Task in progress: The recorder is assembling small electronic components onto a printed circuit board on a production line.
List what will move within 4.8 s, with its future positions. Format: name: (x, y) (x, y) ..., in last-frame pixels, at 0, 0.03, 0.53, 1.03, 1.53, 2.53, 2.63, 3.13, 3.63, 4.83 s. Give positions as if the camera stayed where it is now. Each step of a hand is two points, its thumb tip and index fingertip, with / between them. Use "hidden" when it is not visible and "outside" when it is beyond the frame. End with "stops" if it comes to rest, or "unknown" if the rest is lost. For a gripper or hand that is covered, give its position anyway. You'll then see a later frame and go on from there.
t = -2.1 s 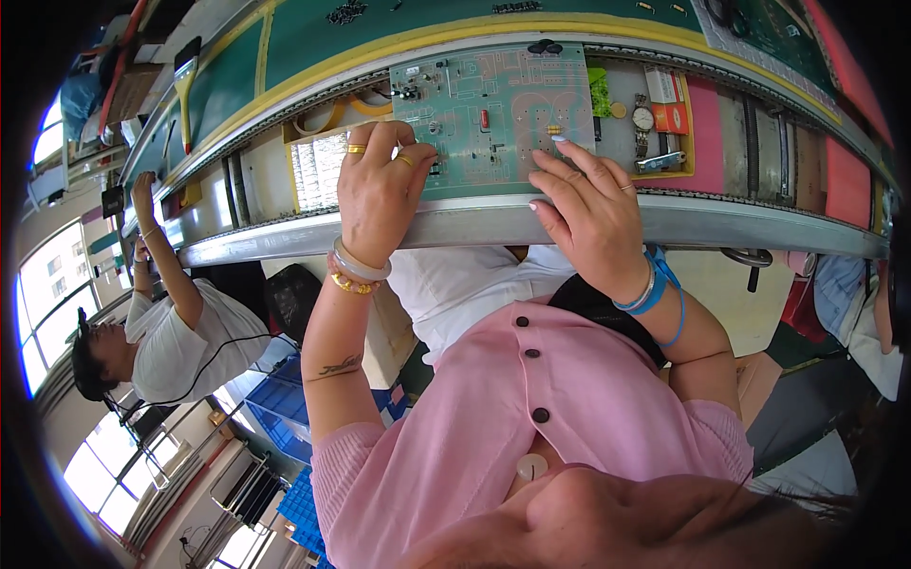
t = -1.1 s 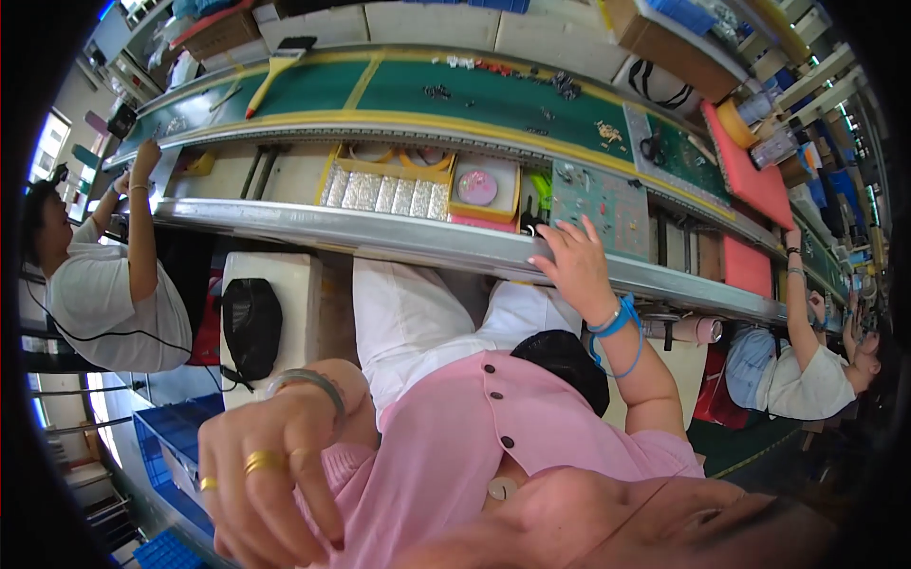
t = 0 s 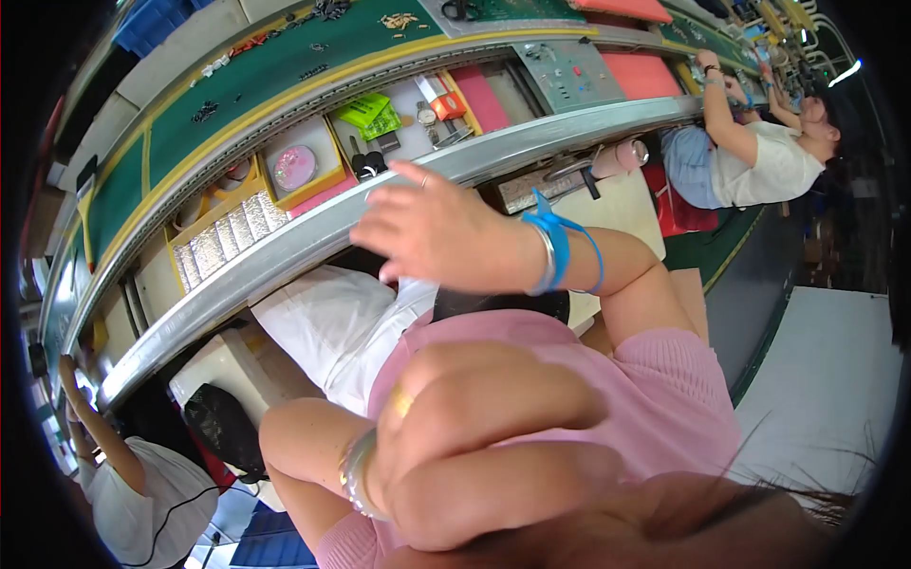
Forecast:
left hand: (583, 483)/(581, 422) (572, 451)/(559, 370) (333, 221)/(266, 135) (284, 206)/(260, 151) (300, 201)/(301, 151) (342, 136)/(374, 134) (345, 139)/(370, 141) (330, 149)/(364, 147) (309, 179)/(337, 175) (283, 175)/(326, 187)
right hand: (398, 274)/(372, 234) (403, 283)/(375, 245) (301, 239)/(313, 238) (296, 209)/(308, 209) (313, 208)/(326, 207) (342, 204)/(339, 196) (341, 209)/(338, 202) (334, 225)/(323, 219) (305, 241)/(299, 233) (273, 262)/(296, 264)

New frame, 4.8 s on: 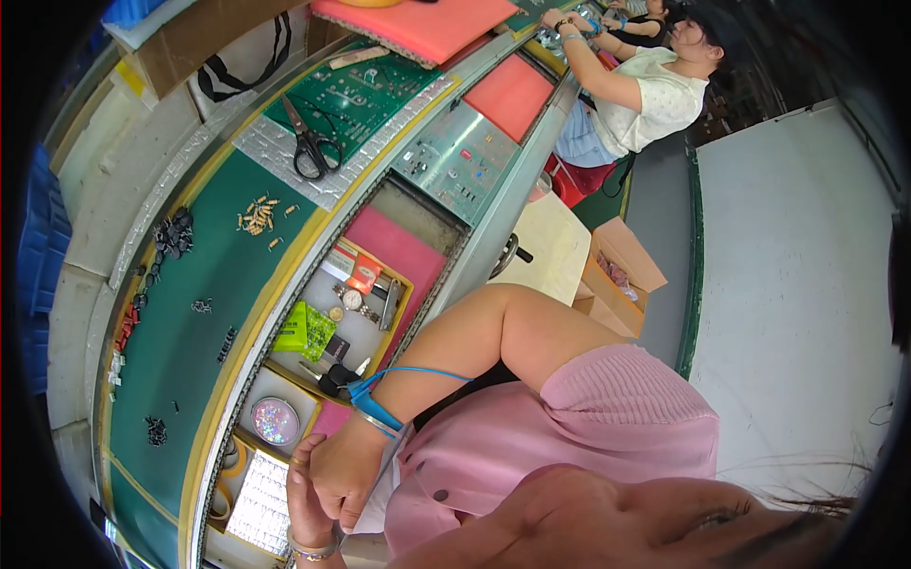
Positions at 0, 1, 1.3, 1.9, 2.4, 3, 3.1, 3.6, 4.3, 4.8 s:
left hand: (294, 471)/(318, 436) (275, 475)/(311, 439) (267, 471)/(296, 431) (277, 433)/(308, 401) (289, 422)/(319, 400) (304, 427)/(335, 407) (318, 432)/(338, 411) (338, 447)/(319, 391) (364, 450)/(343, 400) (369, 446)/(372, 412)
right hand: (356, 532)/(361, 511) (315, 524)/(345, 513) (302, 508)/(331, 501) (294, 474)/(312, 482) (282, 437)/(312, 462) (291, 439)/(315, 452) (296, 448)/(318, 460) (333, 471)/(330, 464) (363, 480)/(350, 474) (335, 473)/(359, 473)

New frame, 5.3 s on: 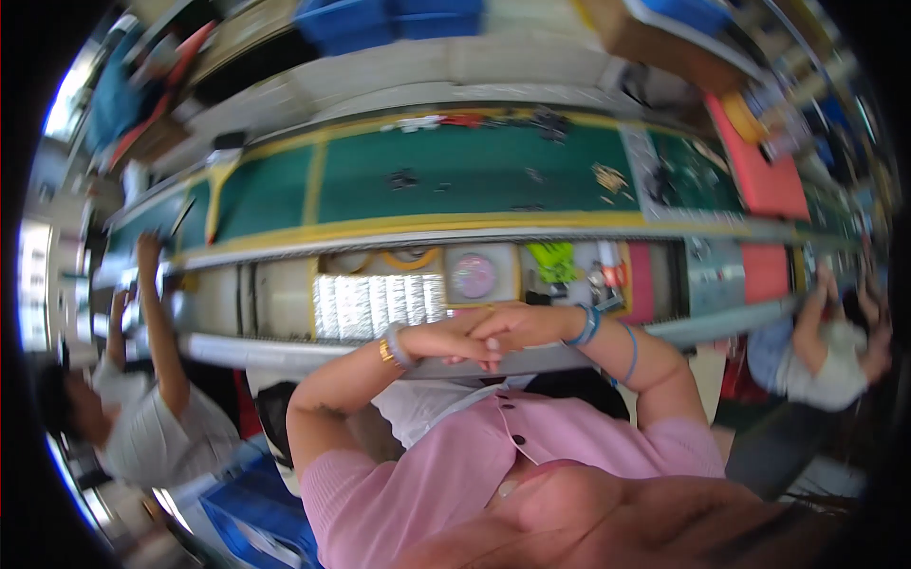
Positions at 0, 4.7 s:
left hand: (497, 350)/(511, 338) (197, 318)/(192, 297)

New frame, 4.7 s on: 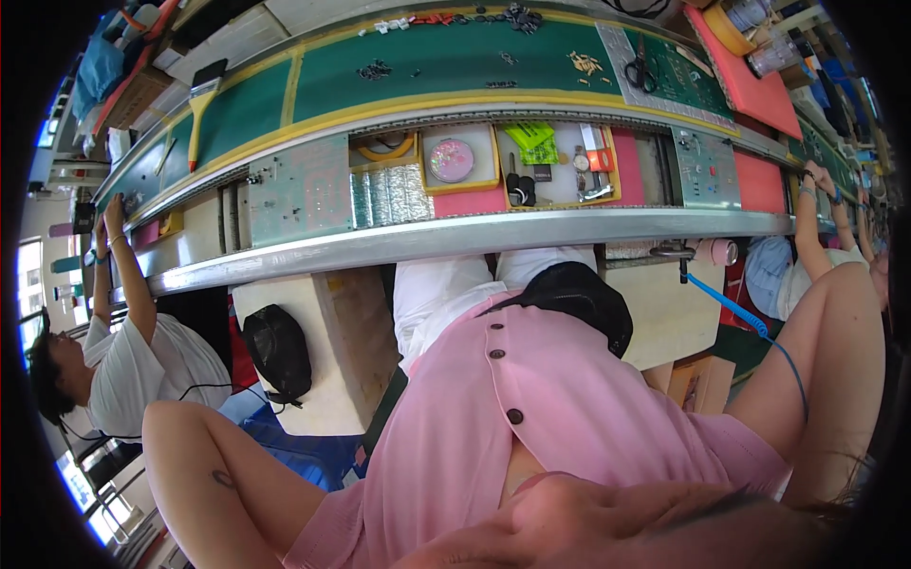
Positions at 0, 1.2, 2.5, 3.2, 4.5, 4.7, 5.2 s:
green printed circuit board: (299, 192) (303, 194) (491, 170) stops
small beige resistor: hidden hidden hidden (586, 79) (578, 71) (573, 73) (537, 163)
small black electronic component: hidden hidden (352, 104) (396, 128) hidden hidden hidden
left hand: (174, 245)/(170, 226) (256, 226)/(256, 238) (344, 110)/(347, 99) (394, 140)/(395, 134) (419, 90)/(418, 87) (418, 36)/(419, 29) (431, 43)/(424, 41)

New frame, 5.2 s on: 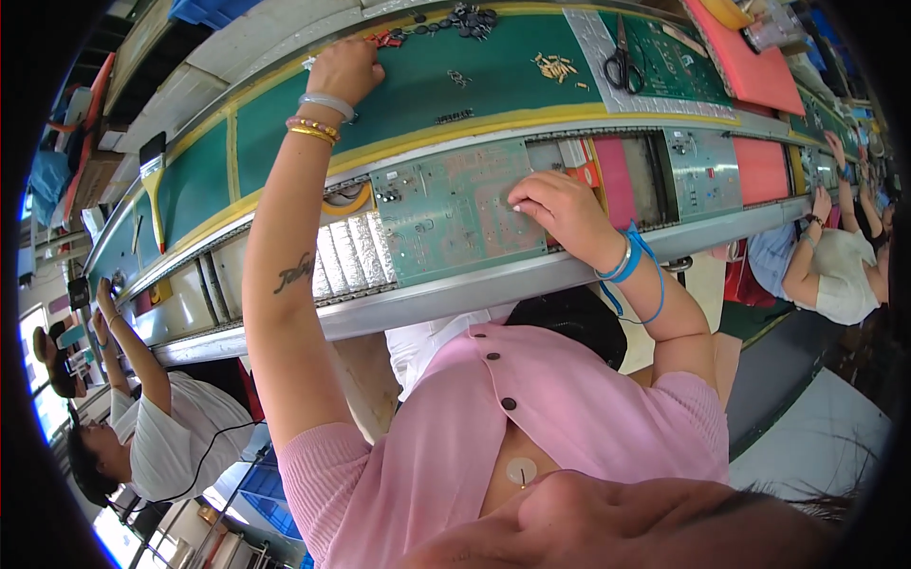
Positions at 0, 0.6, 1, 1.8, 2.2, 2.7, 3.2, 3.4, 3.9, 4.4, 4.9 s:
small red capacitor: hidden (423, 164) (433, 216) (457, 215) stops
small beige resistor: hidden hidden hidden hidden (578, 83) (529, 177) (513, 199) (510, 202) (503, 210) stops
small black electronic component: hidden hidden hidden hidden hidden hidden (430, 116) (425, 125) (416, 170) (403, 161) (407, 162)
left hand: (379, 64)/(371, 61) (407, 176)/(417, 159) (416, 233)/(423, 212) (442, 227)/(442, 210) (445, 224)/(444, 206) (427, 129)/(422, 119) (427, 121)/(425, 115) (422, 129)/(422, 121) (412, 175)/(411, 165) (396, 168)/(398, 155) (402, 169)/(406, 162)
right hand: (524, 207)/(523, 198) (515, 216)/(512, 211) (567, 118)/(561, 104) (586, 97)/(580, 85) (589, 97)/(584, 88) (540, 179)/(541, 171) (521, 204)/(522, 198) unknown

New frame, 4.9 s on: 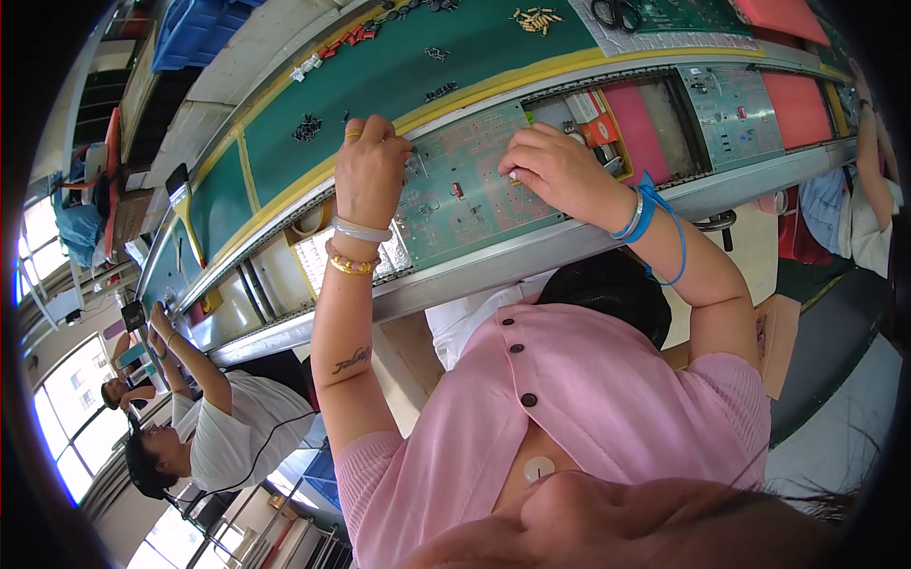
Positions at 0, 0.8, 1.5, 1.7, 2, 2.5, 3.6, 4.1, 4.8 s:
small black electronic component: hidden (437, 56) (413, 69) (409, 96) (429, 185) (467, 223) (465, 217) (467, 215) hidden
left hand: (405, 156)/(406, 148) (438, 58)/(436, 51) (403, 75)/(411, 68) (402, 104)/(411, 83) (426, 196)/(426, 184) (464, 237)/(463, 226) (463, 228)/(459, 221) (468, 237)/(466, 225) (421, 21)/(412, 16)
right hand: (519, 177)/(511, 171) (519, 171)/(511, 170) (517, 171)/(508, 170) (517, 172)/(509, 171) (525, 176)/(515, 175) (524, 177)/(512, 175) (518, 182)/(511, 182) (531, 159)/(520, 150) (463, 18)/(455, 10)

